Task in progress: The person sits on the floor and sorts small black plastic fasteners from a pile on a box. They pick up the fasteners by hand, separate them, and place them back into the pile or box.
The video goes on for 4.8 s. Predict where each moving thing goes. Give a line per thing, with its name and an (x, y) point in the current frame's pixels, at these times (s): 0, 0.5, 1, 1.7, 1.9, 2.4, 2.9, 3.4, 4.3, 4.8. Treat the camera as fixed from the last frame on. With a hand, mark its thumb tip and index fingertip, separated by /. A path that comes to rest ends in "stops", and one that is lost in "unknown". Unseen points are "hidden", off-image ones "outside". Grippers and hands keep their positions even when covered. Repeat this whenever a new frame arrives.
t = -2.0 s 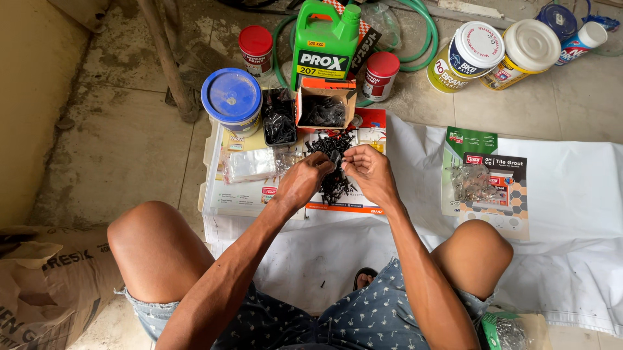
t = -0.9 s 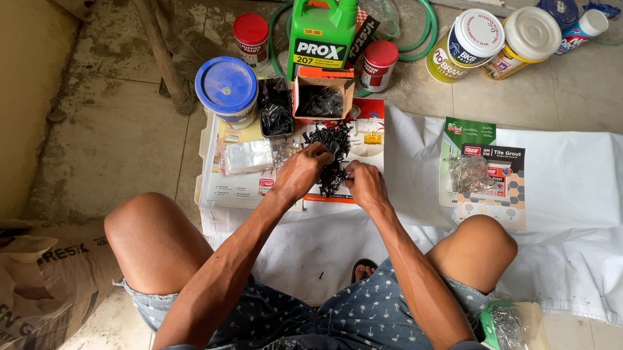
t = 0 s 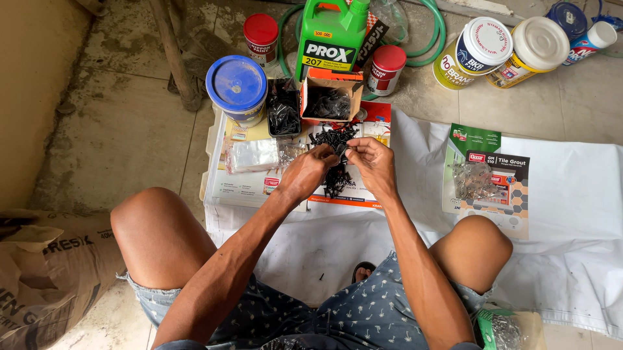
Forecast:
right hand: (347, 151)/(349, 142) (347, 145)/(350, 138) (350, 179)/(349, 168) (351, 151)/(356, 143) (344, 146)/(349, 138) (340, 147)/(346, 139) (360, 142)/(358, 137) (347, 181)/(347, 172) (355, 179)/(352, 175) (359, 159)/(358, 152)

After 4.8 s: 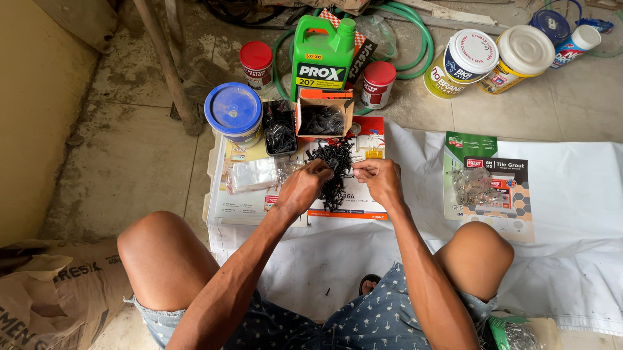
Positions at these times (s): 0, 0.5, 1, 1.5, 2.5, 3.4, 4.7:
right hand: (355, 172)/(354, 166) (337, 162)/(336, 154) (350, 160)/(346, 153) (343, 192)/(340, 185) (352, 160)/(353, 151) (359, 179)/(358, 169) (349, 191)/(351, 188)

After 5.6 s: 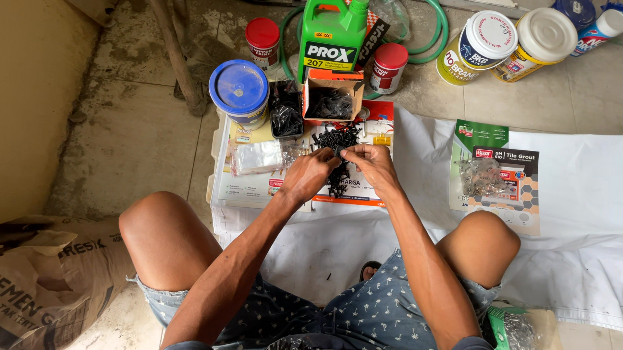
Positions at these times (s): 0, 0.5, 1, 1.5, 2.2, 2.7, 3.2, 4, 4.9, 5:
right hand: (342, 152)/(344, 151) (366, 150)/(367, 136) (353, 164)/(351, 154) (363, 149)/(362, 144) (348, 148)/(344, 144) (346, 148)/(343, 144) (345, 150)/(342, 138) (354, 171)/(352, 165) (353, 149)/(353, 141) (349, 149)/(347, 141)

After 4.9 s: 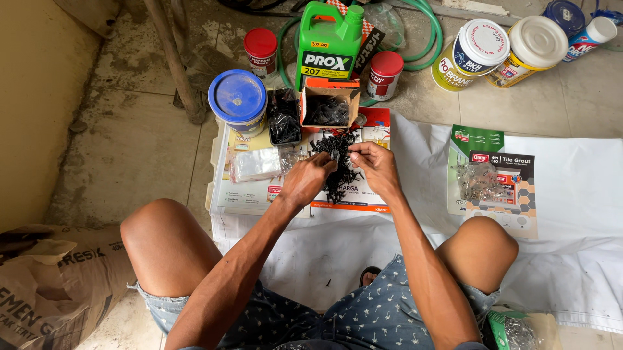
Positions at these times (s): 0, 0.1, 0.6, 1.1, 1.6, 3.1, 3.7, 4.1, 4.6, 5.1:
small clear plastic bag of black screws: (334, 158) (335, 159) (335, 160) (335, 158) (334, 160) (334, 159) (335, 158) (335, 159) (335, 161) (348, 154)
left hand: (326, 169)/(335, 172) (326, 170)/(335, 173) (327, 171)/(333, 174) (327, 170)/(332, 174) (327, 170)/(333, 174) (327, 171)/(333, 175) (327, 169)/(334, 172) (331, 167)/(336, 166) (338, 159)/(343, 161) (357, 150)/(355, 138)
right hand: (351, 155)/(350, 148) (347, 155)/(345, 147) (342, 161)/(338, 150) (344, 160)/(338, 150) (344, 159)/(335, 153) (339, 150)/(333, 141) (360, 180)/(358, 173) (351, 150)/(351, 144) (339, 178)/(342, 139) (344, 172)/(347, 160)

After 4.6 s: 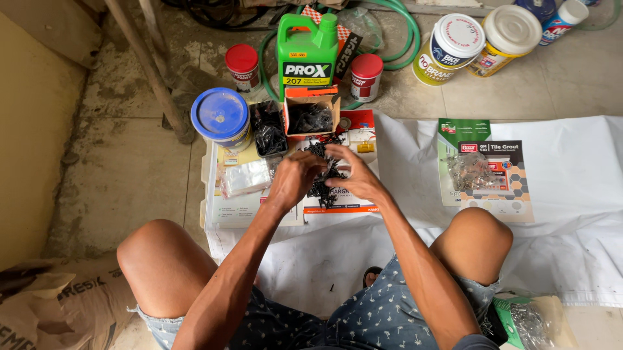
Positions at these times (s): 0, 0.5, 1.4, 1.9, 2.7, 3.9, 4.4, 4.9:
small clear plastic bag of black screws: (319, 167) (332, 159) (323, 168) (320, 177) (321, 170) stops
left hand: (322, 166)/(328, 167) (339, 155)/(336, 144) (322, 168)/(324, 156) (318, 169)/(322, 159) (332, 179)/(326, 158) stops
right hand: (326, 183)/(326, 145) (332, 177)/(333, 165) (339, 178)/(341, 168) (347, 178)/(346, 175) (327, 150)/(323, 147) (339, 160)/(339, 159) (348, 188)/(342, 174) (354, 163)/(348, 160)

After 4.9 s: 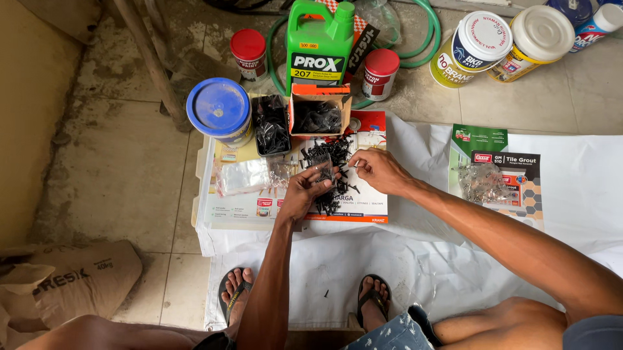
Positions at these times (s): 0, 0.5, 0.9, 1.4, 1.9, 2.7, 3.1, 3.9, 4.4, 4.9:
right hand: (358, 170)/(352, 165) (349, 176)/(339, 166) (349, 171)/(343, 166) (342, 156)/(336, 149) (340, 159)/(332, 155) (340, 157)/(331, 152) (358, 185)/(354, 182) (365, 180)/(360, 170) (338, 155)/(333, 144) (336, 157)/(330, 148)

